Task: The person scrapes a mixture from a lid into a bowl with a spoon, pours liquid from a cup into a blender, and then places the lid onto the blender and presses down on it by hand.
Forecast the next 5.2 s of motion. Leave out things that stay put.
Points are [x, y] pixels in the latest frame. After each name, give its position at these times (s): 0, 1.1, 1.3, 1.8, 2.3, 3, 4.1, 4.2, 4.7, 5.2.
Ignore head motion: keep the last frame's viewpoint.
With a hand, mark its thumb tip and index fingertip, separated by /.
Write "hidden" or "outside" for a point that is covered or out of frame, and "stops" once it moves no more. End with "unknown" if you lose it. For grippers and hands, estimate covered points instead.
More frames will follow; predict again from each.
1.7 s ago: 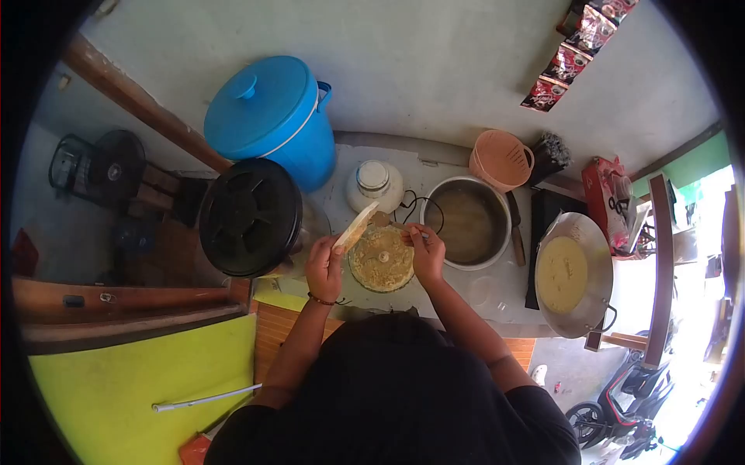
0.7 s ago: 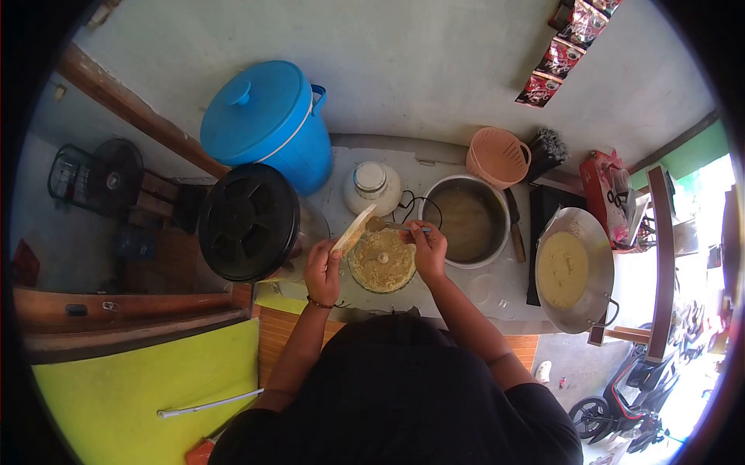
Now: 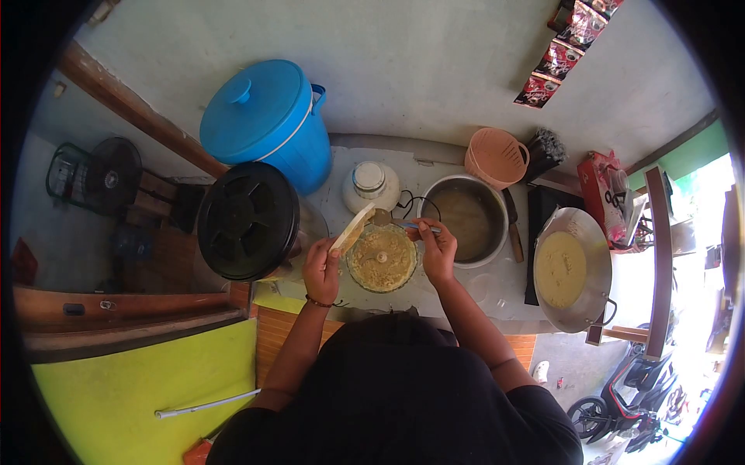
round white chopper lid with yellow underside: [353, 230] [358, 232] [360, 232] [371, 232] [370, 232] [356, 227] [354, 226] [354, 227] [352, 228] [362, 229]
metal spoon: [402, 222] [406, 238] [408, 241] [405, 258] [394, 270] [395, 231] [384, 226] [384, 226] [379, 234] [397, 267]
left hand: [336, 250]/[335, 238] [342, 253]/[341, 239] [346, 254]/[344, 240] [364, 258]/[359, 244] [366, 257]/[360, 242] [341, 246]/[342, 234] [338, 246]/[338, 237] [338, 246]/[338, 236] [334, 247]/[333, 237] [350, 250]/[348, 237]
right hand: [422, 225]/[415, 222] [428, 246]/[421, 240] [431, 251]/[422, 245] [429, 265]/[423, 262] [415, 290]/[407, 286] [417, 231]/[410, 230] [396, 241]/[396, 234] [397, 243]/[397, 234] [394, 267]/[391, 253] [414, 293]/[407, 282]

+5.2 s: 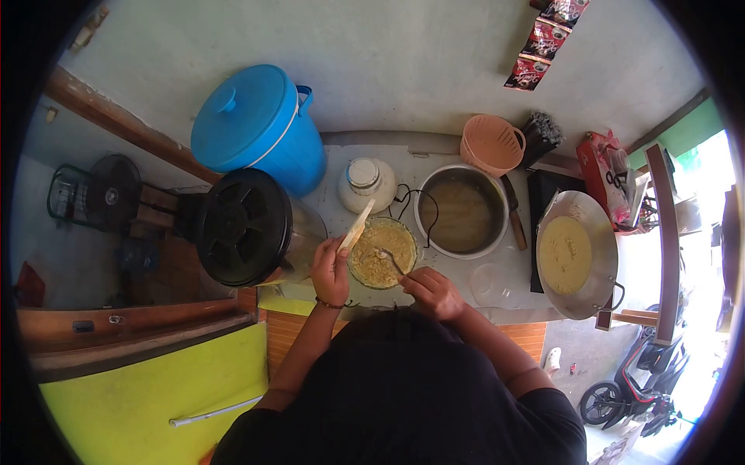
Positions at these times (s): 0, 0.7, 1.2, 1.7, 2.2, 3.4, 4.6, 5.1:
round white chopper lid with yellow underside: [356, 227] [356, 224] [357, 226] [356, 226] [356, 225] [370, 233] [369, 233] [369, 224]
metal spoon: [393, 263] [391, 228] [395, 223] [394, 229] [394, 231] [403, 262] [449, 236] [456, 241]
left hand: [345, 249]/[342, 236] [343, 247]/[342, 235] [344, 248]/[343, 235] [343, 249]/[342, 236] [343, 248]/[341, 235] [383, 260]/[373, 244] [378, 261]/[370, 245] [360, 246]/[356, 234]
right hand: [413, 289]/[404, 278] [407, 234]/[400, 230] [418, 233]/[410, 227] [417, 230]/[409, 227] [418, 239]/[409, 233] [421, 288]/[414, 280] [478, 253]/[470, 246] [470, 260]/[467, 250]

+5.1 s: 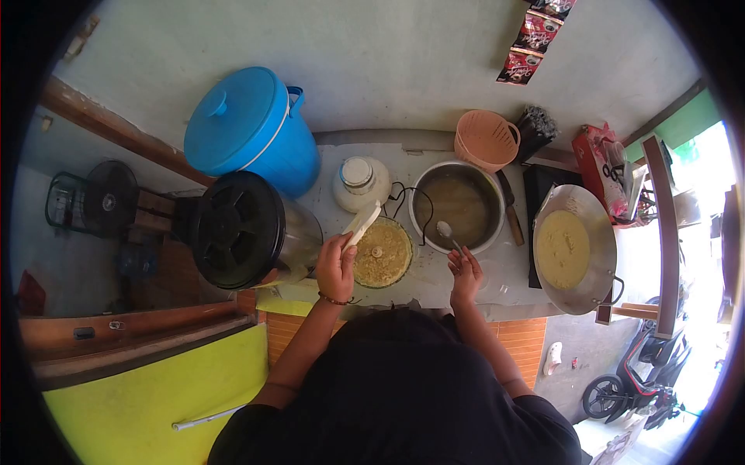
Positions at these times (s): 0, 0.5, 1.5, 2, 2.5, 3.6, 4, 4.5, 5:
round white chopper lid with yellow underside: [362, 223] [362, 224] [347, 216] [346, 220] [365, 243] [371, 257] stops
metal spoon: [452, 238] [451, 241] [453, 243] [471, 218] hidden hidden hidden hidden hidden
clear plastic measuring cup: [491, 278] [491, 278] [491, 278] [491, 278] [491, 278] [491, 285] [485, 289] [455, 320] [309, 354]
left hand: [353, 246]/[349, 233] [353, 247]/[350, 235] [326, 226]/[328, 221] [321, 228]/[323, 221] [315, 239]/[330, 237] [369, 268]/[347, 256] [473, 313]/[465, 269] [451, 333]/[422, 289] [325, 342]/[298, 324]
right hand: [466, 257]/[463, 247] [463, 259]/[461, 249] [452, 254]/[459, 246] [453, 254]/[461, 244] [455, 254]/[464, 245] [495, 287]/[503, 278] [491, 296]/[495, 295] [467, 311]/[470, 315] [345, 335]/[359, 337]

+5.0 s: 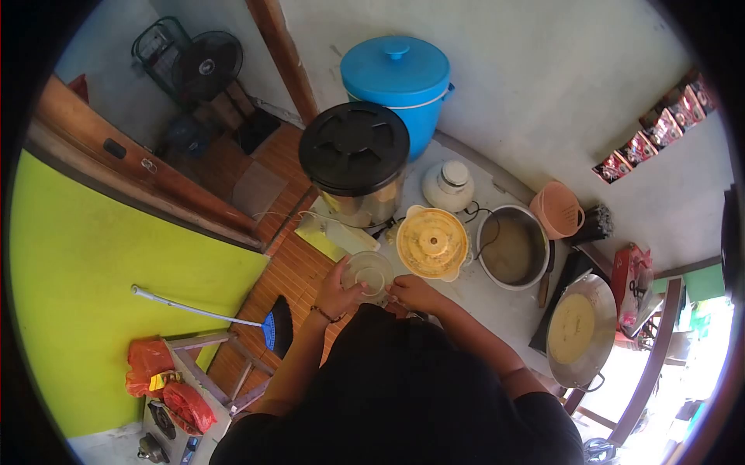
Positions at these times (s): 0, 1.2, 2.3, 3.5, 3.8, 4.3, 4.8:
clear plastic measuring cup: [367, 277] [330, 239] [337, 242] [326, 238] [311, 231] [317, 217] [323, 220]
left hand: [365, 285]/[347, 257] [309, 172]/[317, 173] [331, 199]/[326, 151] [386, 190]/[356, 171] [330, 190]/[320, 172] [300, 185]/[299, 183] [299, 191]/[296, 189]
right hand: [387, 288]/[394, 298] [340, 249]/[344, 257] [348, 255]/[354, 264] [341, 254]/[344, 253] [330, 244]/[331, 247] [317, 222]/[318, 232] [321, 226]/[323, 235]

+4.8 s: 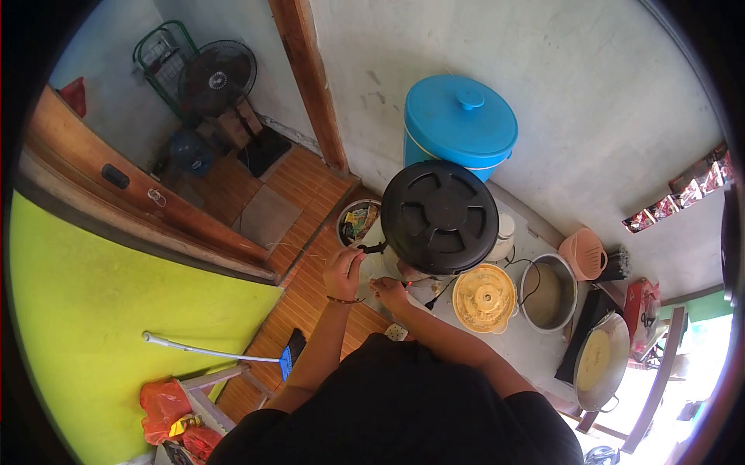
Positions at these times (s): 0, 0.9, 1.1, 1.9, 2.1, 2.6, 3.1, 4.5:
clear plastic measuring cup: [371, 273] [371, 273] [371, 272] [372, 269] [371, 269] [370, 269] [367, 274] [538, 312]
left hand: [362, 254]/[358, 251] [364, 258]/[360, 254] [364, 260]/[360, 257] [369, 270]/[368, 257] [366, 271]/[365, 260] [362, 249]/[361, 242] [353, 269]/[340, 255] [453, 304]/[455, 308]
right hand: [370, 281]/[372, 289] [370, 277]/[370, 285] [370, 277]/[371, 284] [373, 279]/[374, 286] [372, 279]/[373, 285] [373, 280]/[374, 287] [376, 289]/[379, 297] [541, 339]/[536, 340]

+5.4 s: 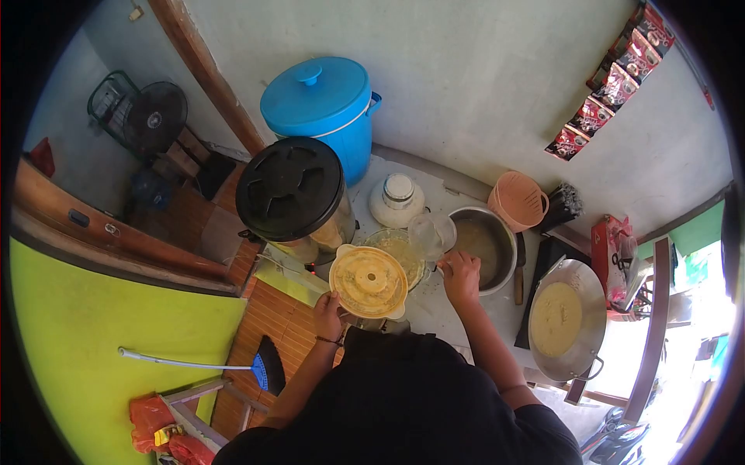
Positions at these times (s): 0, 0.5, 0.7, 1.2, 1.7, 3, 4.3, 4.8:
round white chopper lid with yellow underside: [369, 281] [371, 284] [372, 287] [380, 280] [441, 277] [466, 286] [382, 247] [383, 263]
clear plastic measuring cup: [432, 235] [430, 236] [430, 237] [441, 246] [490, 277] [462, 324] hidden hidden
left hand: [334, 292]/[340, 293] [333, 291]/[340, 292] [333, 294]/[340, 294] [340, 290]/[347, 290] [390, 277]/[396, 280] [419, 277]/[423, 280] [338, 246]/[347, 245] [349, 262]/[345, 252]
right hand: [442, 264]/[446, 261] [441, 265]/[446, 262] [440, 267]/[445, 263] [454, 271]/[460, 272] [494, 304]/[495, 308] [467, 338]/[468, 340] [401, 267]/[398, 254] [396, 301]/[390, 285]

